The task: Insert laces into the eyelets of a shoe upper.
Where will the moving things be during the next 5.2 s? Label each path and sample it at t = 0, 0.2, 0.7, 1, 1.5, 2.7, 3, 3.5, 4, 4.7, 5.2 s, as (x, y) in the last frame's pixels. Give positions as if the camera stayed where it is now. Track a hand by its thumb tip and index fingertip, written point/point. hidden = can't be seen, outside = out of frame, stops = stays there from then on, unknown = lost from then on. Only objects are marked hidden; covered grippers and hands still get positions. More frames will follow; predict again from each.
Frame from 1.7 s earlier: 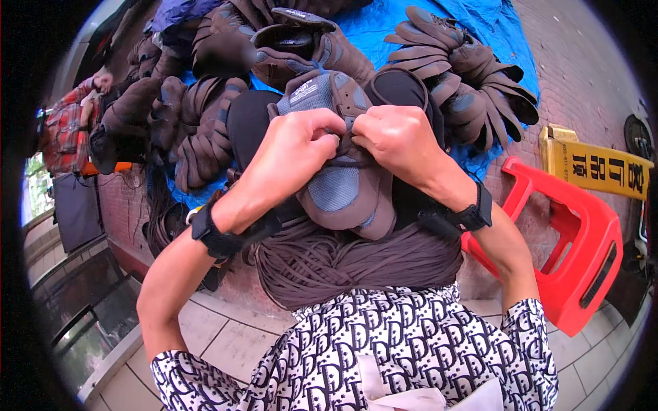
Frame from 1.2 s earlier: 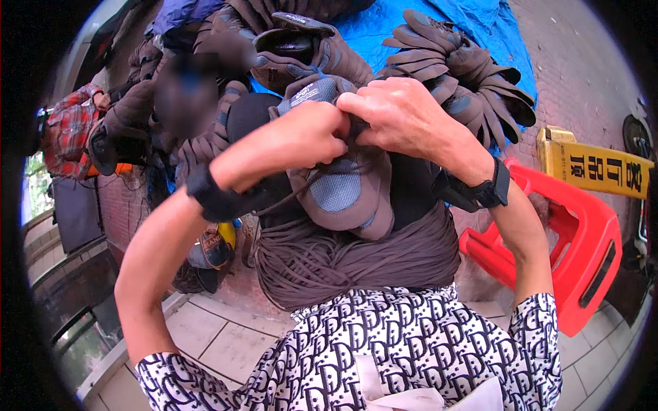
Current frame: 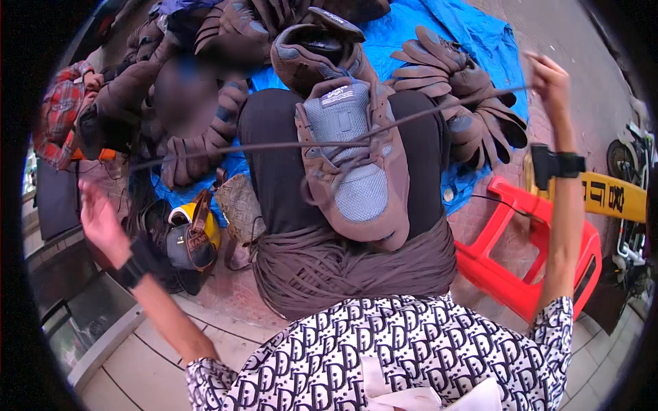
brown and blue mesh shoe upper: (350, 159) (356, 157) (360, 158) (361, 161) (350, 159) (365, 167) (365, 158) (363, 163) (365, 175) (367, 178) (364, 165)
dark brown shoelace: (350, 147) (355, 152) (386, 128) (394, 123) (347, 142) (362, 158) (360, 151) (365, 153) (366, 168) (365, 173) (360, 155)
left hand: (90, 197)/(88, 174) (89, 207)/(92, 196) (371, 141)/(369, 118) (382, 114)/(378, 112) (137, 161)/(146, 154) (139, 169)/(149, 158) (236, 128)/(248, 123) (343, 160)/(345, 153) (350, 174)/(350, 167) (315, 162)/(323, 161) (116, 167)/(124, 161)
right hand: (531, 62)/(521, 51) (548, 93)/(543, 83) (412, 131)/(406, 112) (418, 93)/(415, 79) (418, 142)/(415, 127) (496, 68)/(489, 100) (409, 148)/(404, 133) (387, 146)/(379, 135) (387, 161)/(380, 151) (397, 171)/(391, 158) (476, 78)/(468, 89)

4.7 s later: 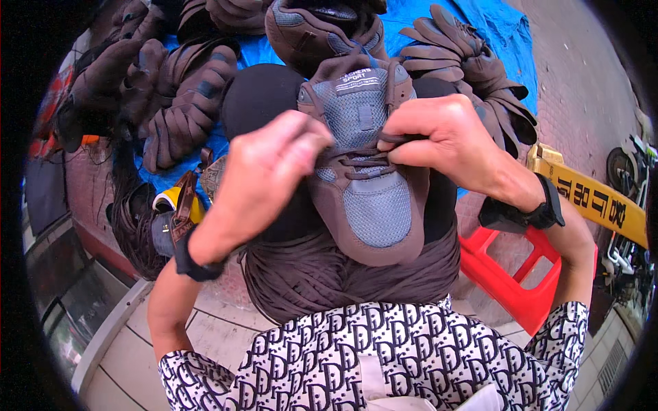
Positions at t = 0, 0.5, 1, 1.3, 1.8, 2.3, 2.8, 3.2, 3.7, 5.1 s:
brown and blue mesh shoe upper: (366, 162) (363, 148) (361, 144) (361, 138) (366, 146) (364, 152) (375, 152) (374, 154) (366, 152) (362, 157)
dark brown shoelace: (364, 157) (359, 136) (358, 132) (355, 127) (361, 149) (363, 146) (373, 152) (374, 148) (360, 145) (358, 147)
left hand: (306, 142)/(314, 141) (88, 156)/(96, 149) (86, 158)/(94, 146) (243, 107)/(255, 101) (323, 131)/(334, 114) (321, 135)/(335, 123) (327, 135)/(334, 120) (328, 141)/(341, 128) (317, 140)/(327, 112) (286, 155)/(283, 143)
right hand: (401, 155)/(395, 140) (498, 61)/(488, 71) (511, 75)/(509, 64) (401, 120)/(393, 116) (366, 130)/(357, 127) (414, 139)/(398, 125) (376, 131)/(366, 122) (443, 110)/(421, 97) (407, 158)/(401, 141) (414, 128)/(396, 107)

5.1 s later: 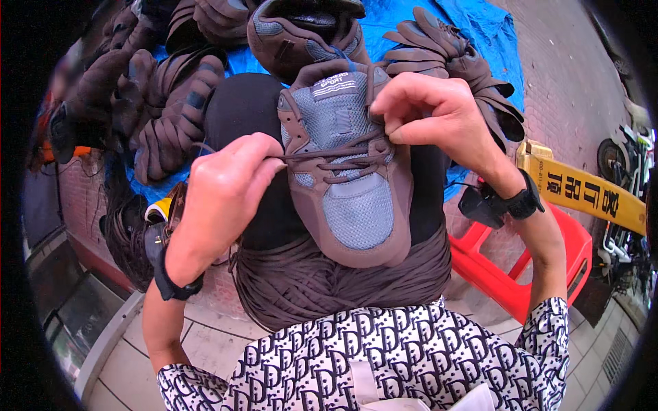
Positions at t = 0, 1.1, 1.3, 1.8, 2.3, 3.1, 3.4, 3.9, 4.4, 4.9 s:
brown and blue mesh shoe upper: (347, 164) (356, 151) (347, 152) (359, 150) (349, 154) (346, 144) (342, 142) (345, 152) (339, 148) (322, 149)
dark brown shoelace: (342, 155) (354, 134) (345, 137) (357, 136) (346, 142) (342, 135) (315, 127) (334, 137) (338, 140) (315, 144)
left hand: (274, 165)/(270, 154) (153, 110)/(173, 86) (104, 141)/(111, 123) (69, 181)/(72, 171) (102, 210)/(99, 205) (262, 120)/(271, 106) (291, 127)/(293, 115) (306, 145)/(307, 135) (303, 125)/(297, 122) (278, 139)/(281, 143)
right hand: (398, 134)/(379, 114) (420, 83)/(413, 77) (428, 79)/(420, 69) (474, 61)/(454, 36) (549, 85)/(539, 86) (429, 75)/(416, 52) (332, 124)/(326, 120) (336, 136)/(336, 136) (372, 113)/(372, 102) (354, 129)/(354, 117)

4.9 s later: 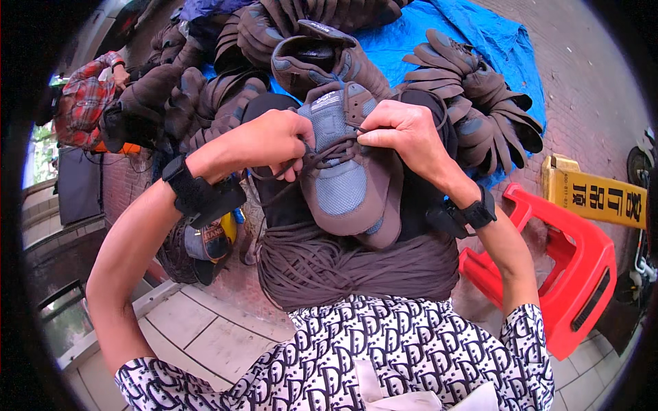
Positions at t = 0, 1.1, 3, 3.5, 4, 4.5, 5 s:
brown and blue mesh shoe upper: (339, 157) (345, 156) (359, 151) (365, 155) (359, 156) stops
dark brown shoelace: (333, 153) (340, 149) (358, 130) (360, 133) (355, 136) stops
left hand: (303, 149)/(306, 153) (340, 117)/(338, 109) (147, 165)/(147, 136) (138, 183)/(138, 174) (133, 170)/(135, 160) (128, 177)/(130, 179) (218, 122)/(225, 114)
right hand: (365, 140)/(366, 129) (374, 129)/(382, 124) (482, 65)/(470, 56) (580, 93)/(575, 86) (601, 79)/(589, 67) (594, 76)/(583, 74) (492, 84)/(488, 81)

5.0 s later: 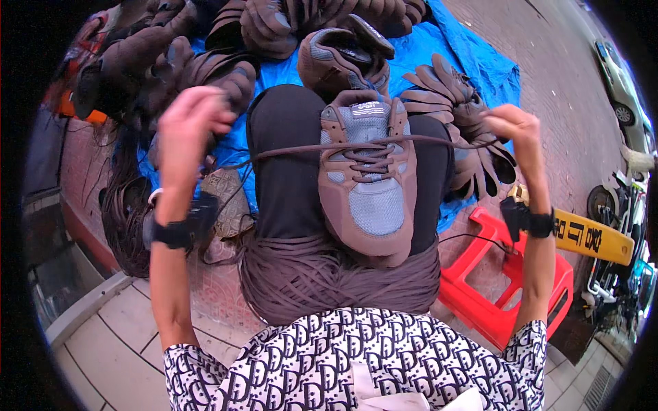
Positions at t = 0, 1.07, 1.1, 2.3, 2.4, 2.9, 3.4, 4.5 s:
brown and blue mesh shoe upper: (368, 170) (370, 165) (370, 165) (363, 163) (364, 164) (365, 162) (378, 162) (386, 155)
dark brown shoelace: (367, 148) (361, 158) (367, 154) (359, 153) (362, 150) (364, 149) (372, 150) (381, 138)
left hand: (218, 98)/(226, 91) (331, 144)/(338, 130) (331, 143)/(338, 130) (366, 115)/(372, 109) (367, 117)/(374, 110) (368, 113)/(363, 106) (363, 130)/(358, 137) outside
right hand: (500, 125)/(496, 121) (383, 154)/(383, 143) (395, 145)/(392, 136) (387, 127)/(392, 123) (397, 125)/(399, 123) (393, 119)/(390, 93) (387, 128)/(386, 111) (399, 95)/(389, 99)

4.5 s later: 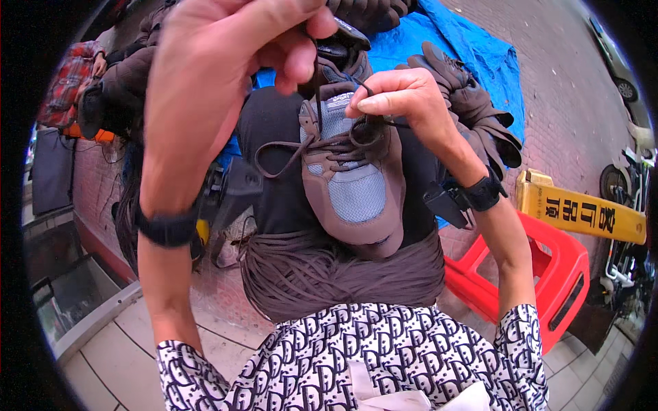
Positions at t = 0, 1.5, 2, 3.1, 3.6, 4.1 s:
left hand: (305, 1)/(328, 2) (328, 127)/(328, 123) (333, 129)/(338, 123) (335, 133)/(333, 124) (334, 121)/(337, 92) (334, 135)/(340, 120)
right hand: (362, 101)/(356, 106) (351, 113)/(359, 101) (355, 108)/(360, 101) (355, 106)/(361, 101) (355, 107)/(361, 101) (365, 114)/(364, 100)

